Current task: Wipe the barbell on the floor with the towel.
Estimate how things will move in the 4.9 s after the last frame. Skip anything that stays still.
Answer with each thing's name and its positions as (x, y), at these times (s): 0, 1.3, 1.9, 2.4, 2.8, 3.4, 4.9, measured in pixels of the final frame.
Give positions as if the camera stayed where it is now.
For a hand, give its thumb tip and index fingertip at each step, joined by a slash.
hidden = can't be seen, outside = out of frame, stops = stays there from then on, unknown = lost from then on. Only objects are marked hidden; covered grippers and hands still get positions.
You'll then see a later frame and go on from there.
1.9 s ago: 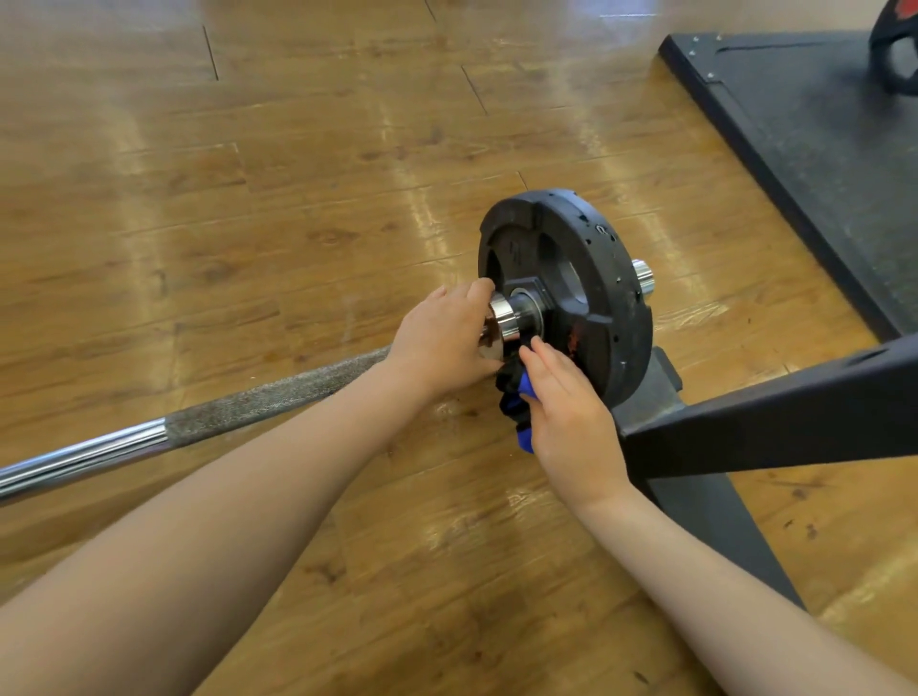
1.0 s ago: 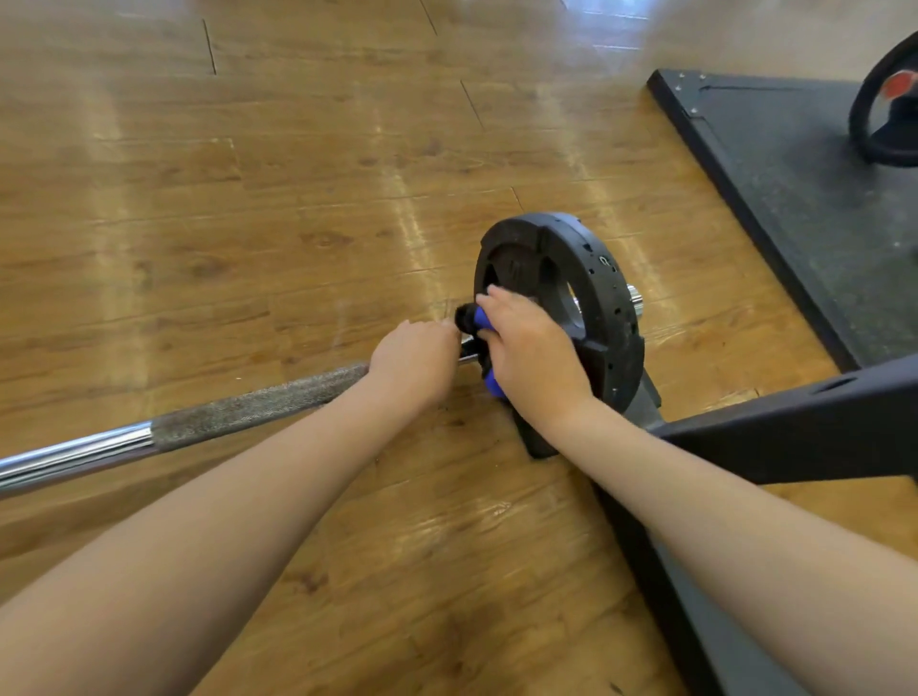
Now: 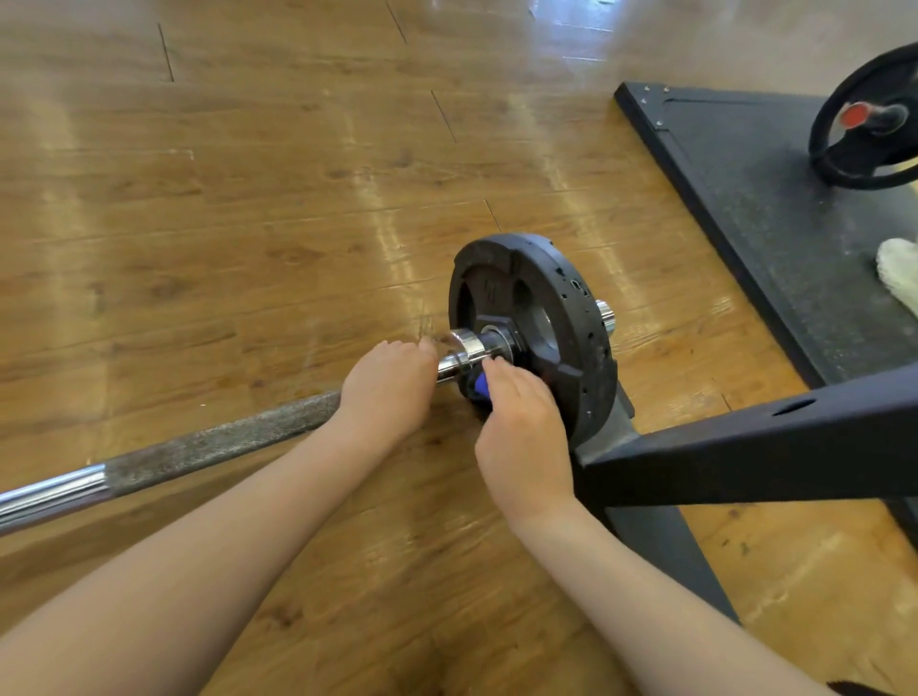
blue towel with black trim: (480, 386) (403, 385) (426, 340) (442, 300) (456, 352) (465, 364) (606, 283)
left hand: (409, 368)/(424, 333) (312, 413)/(316, 356) (298, 440)/(298, 354) (299, 455)/(288, 367) (309, 420)/(310, 331) (399, 363)/(389, 258) (580, 261)/(540, 199)
right hand: (493, 415)/(491, 363) (434, 417)/(407, 367) (448, 361)/(432, 318) (470, 322)/(444, 295) (478, 366)/(452, 314) (485, 380)/(462, 314) (628, 308)/(608, 268)

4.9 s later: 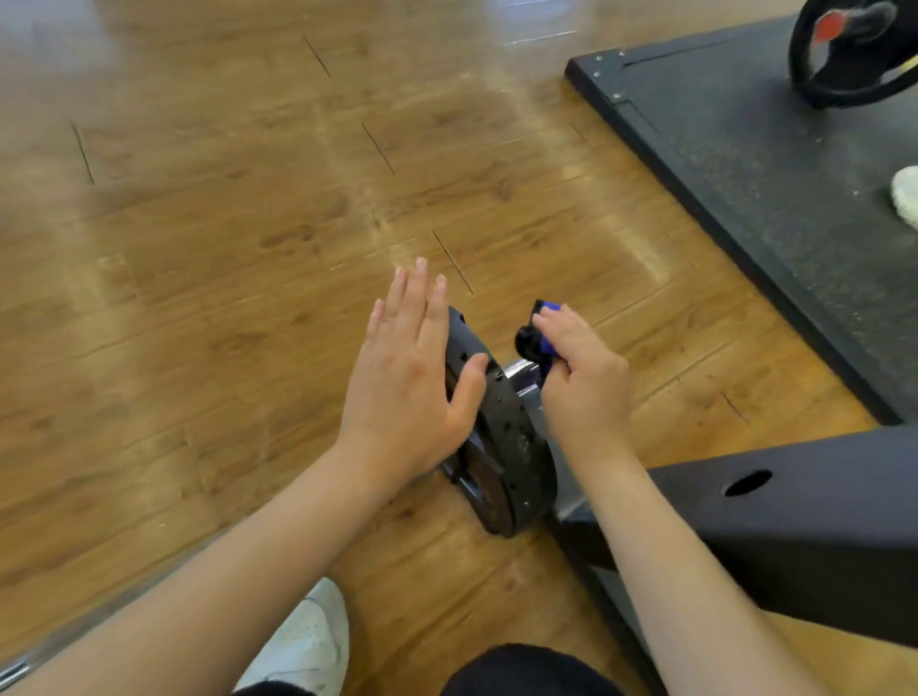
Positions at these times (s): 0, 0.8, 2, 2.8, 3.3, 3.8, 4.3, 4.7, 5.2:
blue towel with black trim: (539, 339) (527, 367) (529, 351) (541, 360) (521, 358) (530, 353) (533, 364) (543, 369) (521, 356)
left hand: (481, 351)/(438, 276) (510, 352)/(478, 275) (520, 324)/(497, 249) (521, 338)/(498, 282) (512, 340)/(497, 285) (509, 343)/(487, 311) stops
right hand: (565, 365)/(540, 319) (543, 388)/(512, 352) (530, 386)/(499, 338) (497, 383)/(485, 367) (485, 365)/(498, 330) (503, 361)/(550, 324) (530, 361)/(542, 333) (557, 356)/(541, 332) (515, 381)/(505, 349)

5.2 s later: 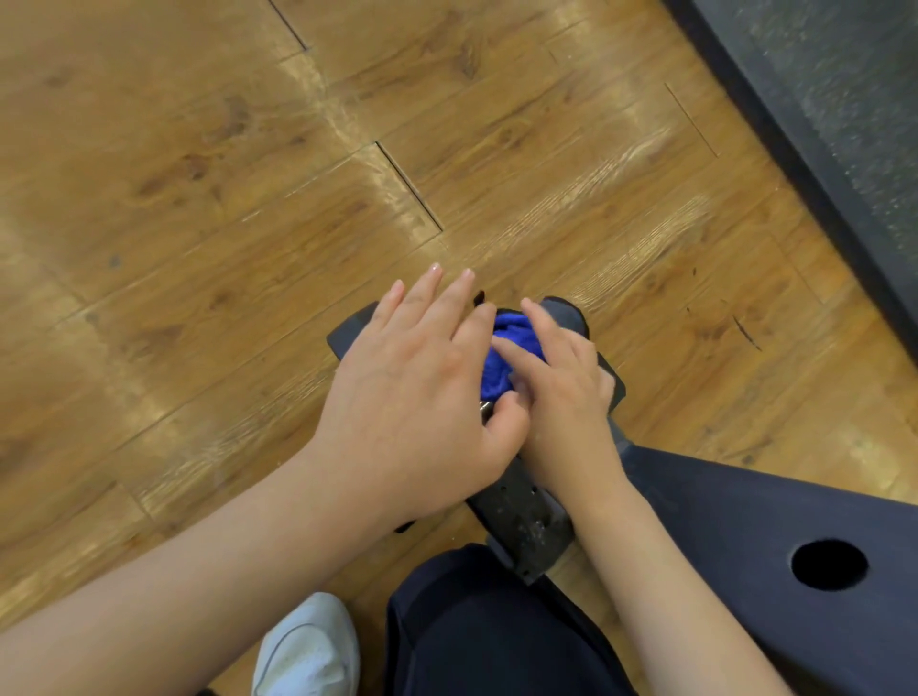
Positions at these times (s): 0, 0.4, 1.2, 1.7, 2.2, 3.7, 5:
blue towel with black trim: (516, 344) (526, 327) (531, 338) (525, 345) (520, 352) (393, 363) (194, 627)
left hand: (511, 384)/(476, 312) (506, 387)/(471, 324) (511, 386)/(473, 318) (506, 390)/(477, 321) (504, 383)/(475, 319) (353, 379)/(363, 302) outside/(35, 688)
right hand: (512, 379)/(495, 334) (486, 347)/(494, 320) (532, 370)/(532, 330) (486, 390)/(510, 319) (495, 391)/(492, 365) (455, 396)/(437, 353) (210, 651)/(185, 594)

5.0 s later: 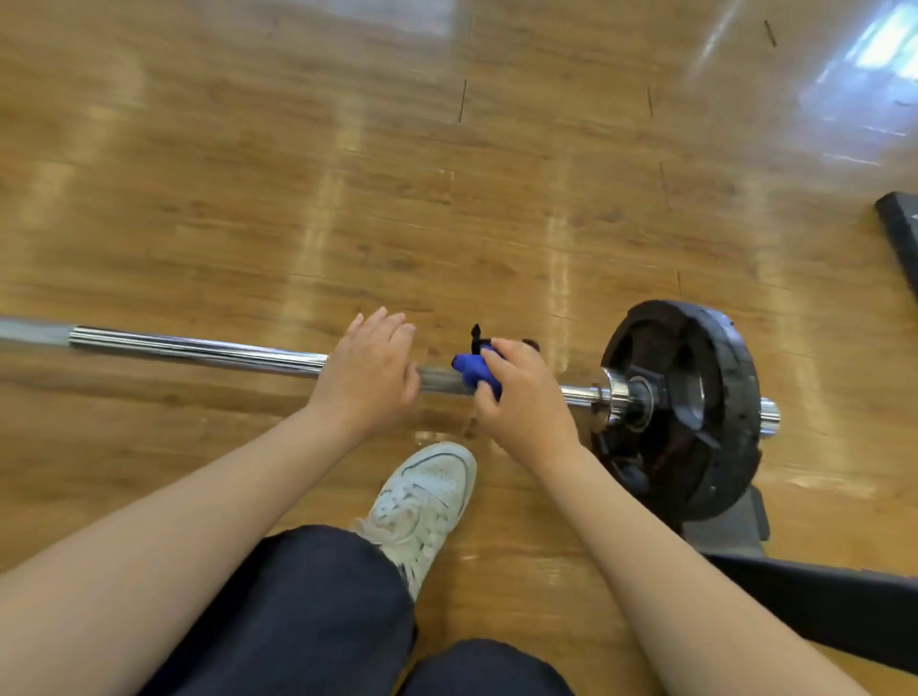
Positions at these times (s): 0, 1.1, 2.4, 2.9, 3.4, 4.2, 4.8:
blue towel with black trim: (480, 367) (189, 336) outside outside outside outside outside
left hand: (405, 366)/(403, 331) (120, 396)/(76, 320) outside outside outside outside outside
right hand: (483, 381)/(485, 352) (226, 349)/(175, 318) outside outside outside outside outside

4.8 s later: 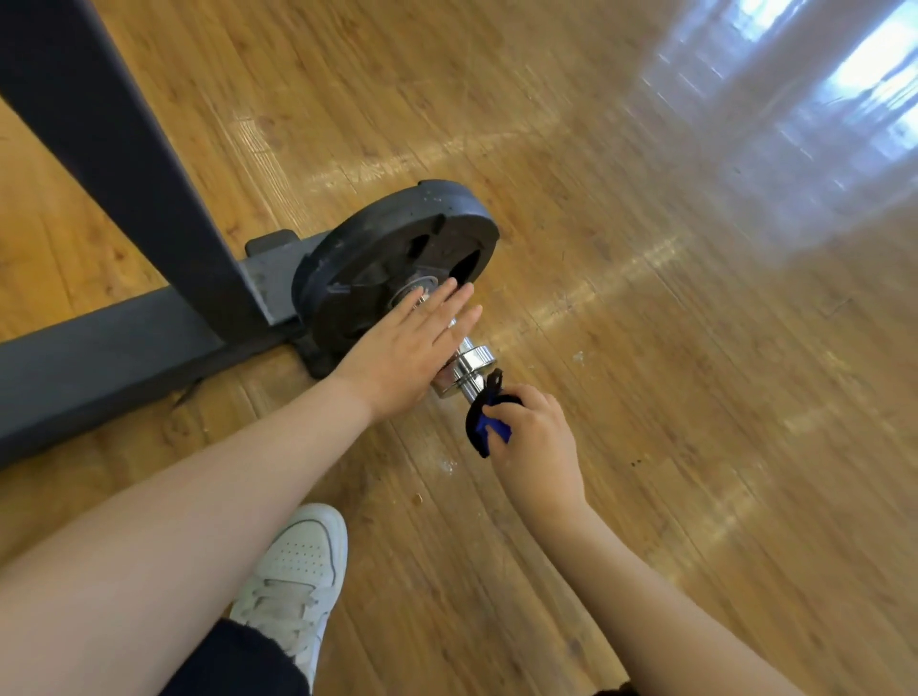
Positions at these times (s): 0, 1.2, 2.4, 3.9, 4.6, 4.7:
blue towel with black trim: (488, 419) (495, 416) (486, 427) (447, 364) (436, 332) (440, 302)
left hand: (437, 355)/(475, 294) (452, 366)/(501, 334) (410, 338)/(453, 283) (387, 336)/(401, 279) (374, 339)/(387, 285) (373, 339)/(384, 285)
right hand: (498, 425)/(486, 407) (499, 417)/(492, 405) (506, 478)/(476, 440) (469, 383)/(440, 353) (457, 330)/(431, 314) (452, 306)/(438, 286)

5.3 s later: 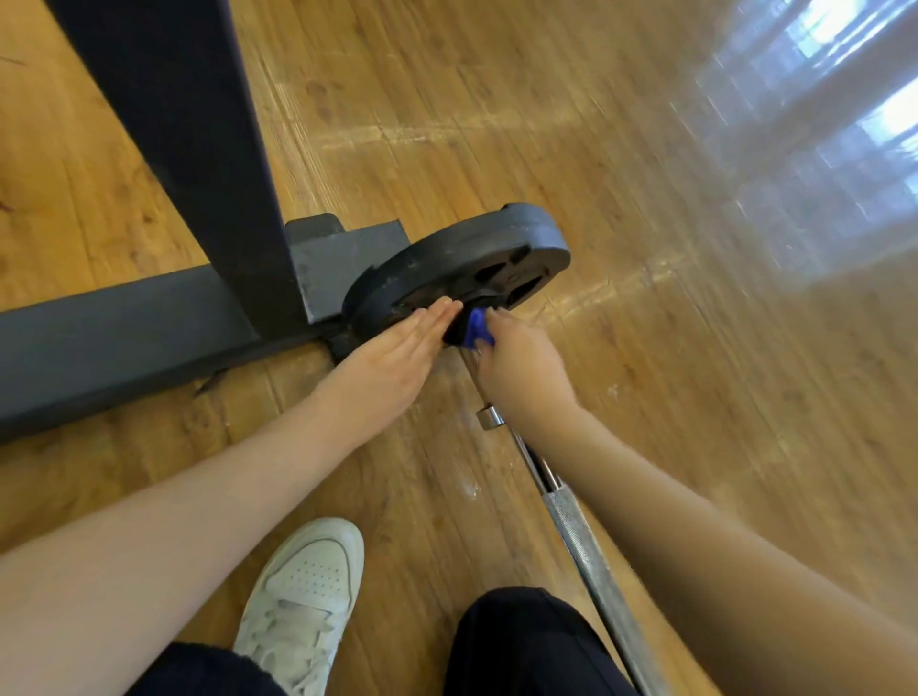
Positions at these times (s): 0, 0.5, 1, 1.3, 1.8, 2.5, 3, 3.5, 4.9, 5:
blue towel with black trim: (475, 326) (465, 364) (482, 360) (524, 344) (504, 382) (536, 378) (543, 398) (542, 342) (481, 364) (484, 357)
left hand: (415, 360)/(445, 313) (428, 367)/(457, 316) (417, 361)/(446, 308) (412, 359)/(448, 311) (409, 360)/(444, 311) (404, 380)/(452, 337) (454, 428)/(527, 364) (428, 399)/(481, 334) (403, 385)/(407, 385) (398, 387)/(401, 385)
right hand: (485, 335)/(484, 315) (465, 396)/(472, 357) (482, 390)/(470, 376) (510, 341)/(501, 329) (512, 410)/(491, 394) (537, 399)/(526, 363) (535, 406)/(524, 362) (548, 345)/(532, 313) (472, 394)/(463, 364) (453, 375)/(465, 315)

